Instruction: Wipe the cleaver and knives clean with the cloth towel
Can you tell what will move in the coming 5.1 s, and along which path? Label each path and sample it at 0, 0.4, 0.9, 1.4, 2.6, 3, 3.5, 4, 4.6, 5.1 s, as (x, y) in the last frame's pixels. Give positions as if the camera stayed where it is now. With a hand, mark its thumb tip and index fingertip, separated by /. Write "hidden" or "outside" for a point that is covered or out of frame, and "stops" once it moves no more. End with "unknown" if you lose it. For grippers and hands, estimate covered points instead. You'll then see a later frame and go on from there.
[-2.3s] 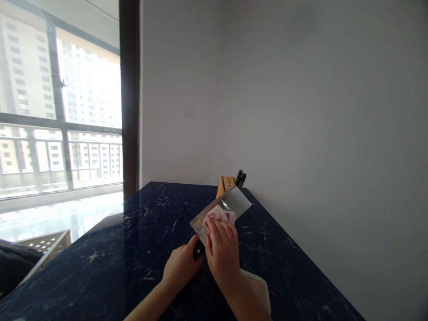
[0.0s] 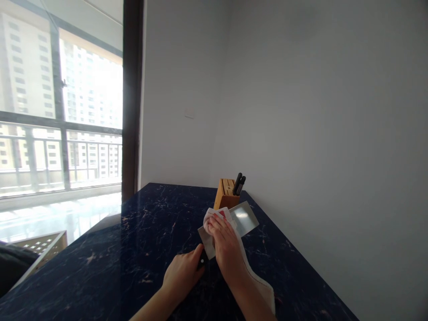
steel cleaver with black handle: (225, 232) (225, 230) (226, 228) (225, 229) (220, 223) (213, 213) (209, 212) (214, 222) (213, 221) (212, 218)
left hand: (200, 266)/(205, 253) (200, 265)/(206, 252) (202, 263)/(206, 250) (200, 263)/(206, 252) (200, 260)/(202, 248) (197, 251)/(197, 237) (197, 251)/(196, 240) (196, 256)/(199, 243) (195, 256)/(197, 241) (196, 253)/(197, 239)
right hand: (215, 235)/(206, 223) (219, 233)/(210, 221) (211, 240)/(200, 228) (219, 234)/(210, 222) (212, 238)/(201, 226) (201, 248)/(189, 235) (205, 241)/(195, 228) (237, 222)/(232, 206) (234, 224)/(231, 208) (219, 231)/(212, 217)

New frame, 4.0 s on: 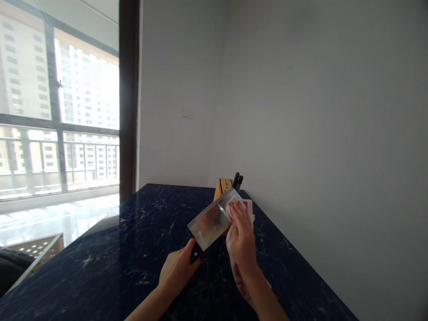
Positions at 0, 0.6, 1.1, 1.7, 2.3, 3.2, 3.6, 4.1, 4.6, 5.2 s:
steel cleaver with black handle: (213, 222) (212, 221) (211, 219) (217, 226) (223, 230) (213, 222) (206, 213) (214, 225) (221, 231) (222, 232)
white cloth towel with red lettering: (245, 251) (241, 253) (240, 254) (251, 251) (245, 253) (255, 252) (242, 260) (247, 251) (243, 258) (252, 253)
left hand: (195, 257)/(198, 243) (194, 257)/(196, 242) (195, 254)/(196, 240) (195, 260)/(200, 245) (198, 265)/(203, 251) (195, 257)/(196, 243) (192, 250)/(193, 241) (194, 259)/(198, 245) (197, 265)/(202, 251) (197, 264)/(203, 251)
right hand: (236, 221)/(231, 206) (233, 224)/(230, 207) (218, 231)/(210, 217) (229, 226)/(221, 211) (243, 220)/(239, 203) (235, 222)/(228, 208) (206, 239)/(197, 224) (229, 227)/(223, 211) (218, 231)/(211, 217) (231, 224)/(227, 209)

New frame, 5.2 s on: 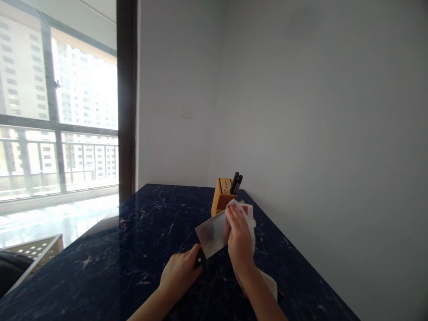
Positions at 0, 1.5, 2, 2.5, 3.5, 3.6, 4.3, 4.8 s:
steel cleaver with black handle: (221, 231) (213, 213) (195, 206) (194, 206) (212, 215) (215, 218) (200, 209) (183, 206)
white cloth towel with red lettering: (251, 251) (242, 272) (238, 277) (238, 277) (235, 264) (235, 261) (240, 271) (237, 273)
left hand: (197, 264)/(203, 251) (195, 252)/(197, 238) (192, 248)/(192, 236) (191, 248)/(191, 236) (201, 251)/(199, 241) (201, 253)/(200, 243) (196, 244)/(195, 239) (188, 237)/(187, 238)
right hand: (231, 223)/(226, 208) (196, 248)/(187, 231) (198, 252)/(189, 231) (200, 251)/(191, 230) (228, 228)/(219, 211) (237, 224)/(229, 207) (210, 241)/(201, 223) (207, 245)/(197, 227)

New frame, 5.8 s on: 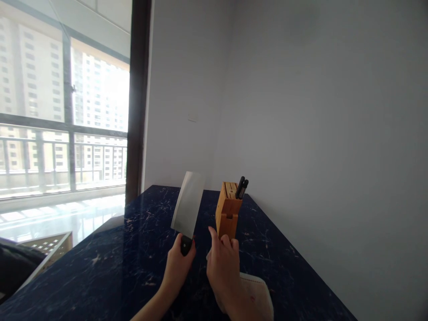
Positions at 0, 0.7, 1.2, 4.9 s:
steel cleaver with black handle: (188, 208) (169, 206) (159, 211) (169, 265)
white cloth towel with red lettering: (245, 285) (241, 284) (242, 284) (247, 265)
left hand: (195, 240)/(192, 241) (190, 237)/(196, 236) (191, 239)/(193, 238) (205, 248)/(208, 246)
right hand: (215, 248)/(210, 227) (195, 272)/(198, 235) (205, 253)/(201, 235) (214, 247)/(208, 246)

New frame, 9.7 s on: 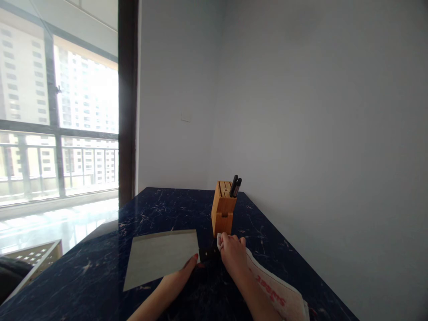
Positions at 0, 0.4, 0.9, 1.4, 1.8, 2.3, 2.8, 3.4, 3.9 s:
steel cleaver with black handle: (167, 255) (162, 247) (162, 247) (152, 250) (158, 245) (180, 214) (182, 213) (180, 221) (178, 224)
left hand: (196, 253)/(200, 264) (192, 243)/(200, 248) (190, 245)/(196, 250) (184, 239)/(194, 252) (185, 238)/(196, 258) (194, 239)/(196, 254) (184, 232)/(188, 225) (183, 233)/(185, 228) (184, 233)/(184, 229)
right hand: (225, 242)/(222, 244) (224, 241)/(219, 241) (217, 244)/(213, 244) (228, 241)/(226, 224) (202, 245)/(201, 242) (208, 236)/(206, 238) (210, 234)/(207, 243) (211, 236)/(208, 247) (210, 237)/(207, 249)

